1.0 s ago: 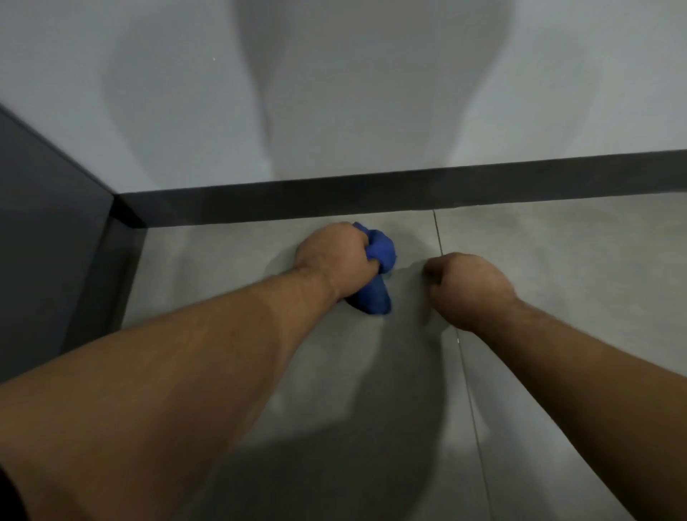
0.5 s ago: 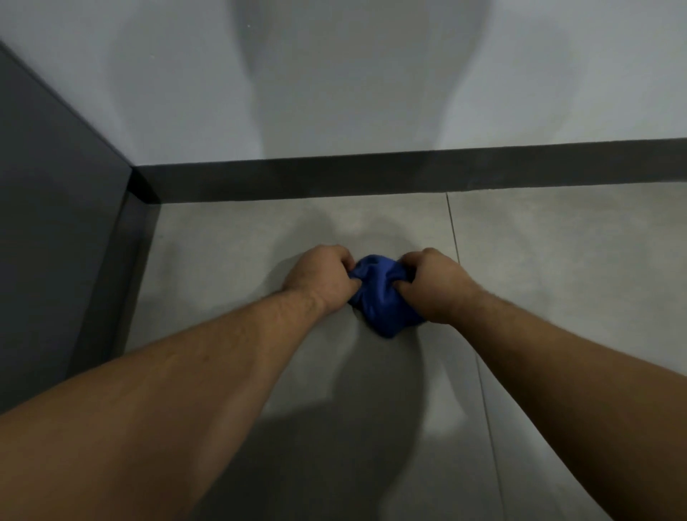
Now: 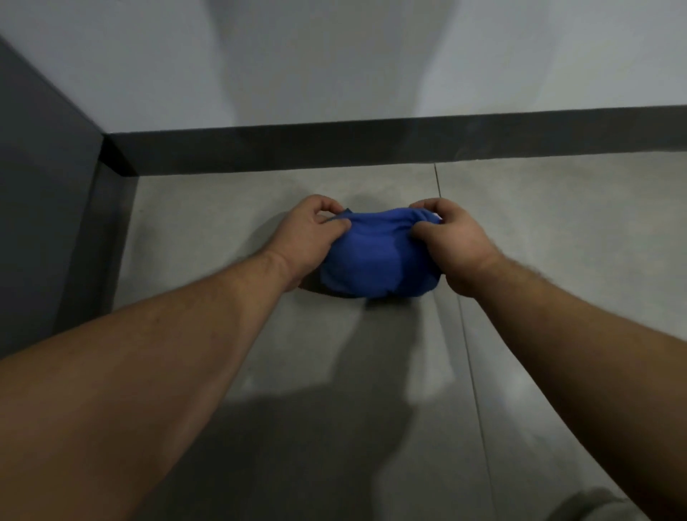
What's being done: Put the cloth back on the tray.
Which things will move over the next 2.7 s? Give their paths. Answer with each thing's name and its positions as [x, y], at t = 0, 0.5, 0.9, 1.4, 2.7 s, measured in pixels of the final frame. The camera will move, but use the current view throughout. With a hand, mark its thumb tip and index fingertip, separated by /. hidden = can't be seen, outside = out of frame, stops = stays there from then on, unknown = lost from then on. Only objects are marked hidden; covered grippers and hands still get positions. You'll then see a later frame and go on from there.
blue cloth: [379, 254] [384, 253] [385, 262] [391, 8] hidden
left hand: [344, 220]/[343, 211] [347, 249]/[354, 222] [344, 255]/[350, 246] outside unknown
right hand: [413, 229]/[412, 210] [420, 262]/[425, 235] [424, 266]/[415, 247] outside unknown

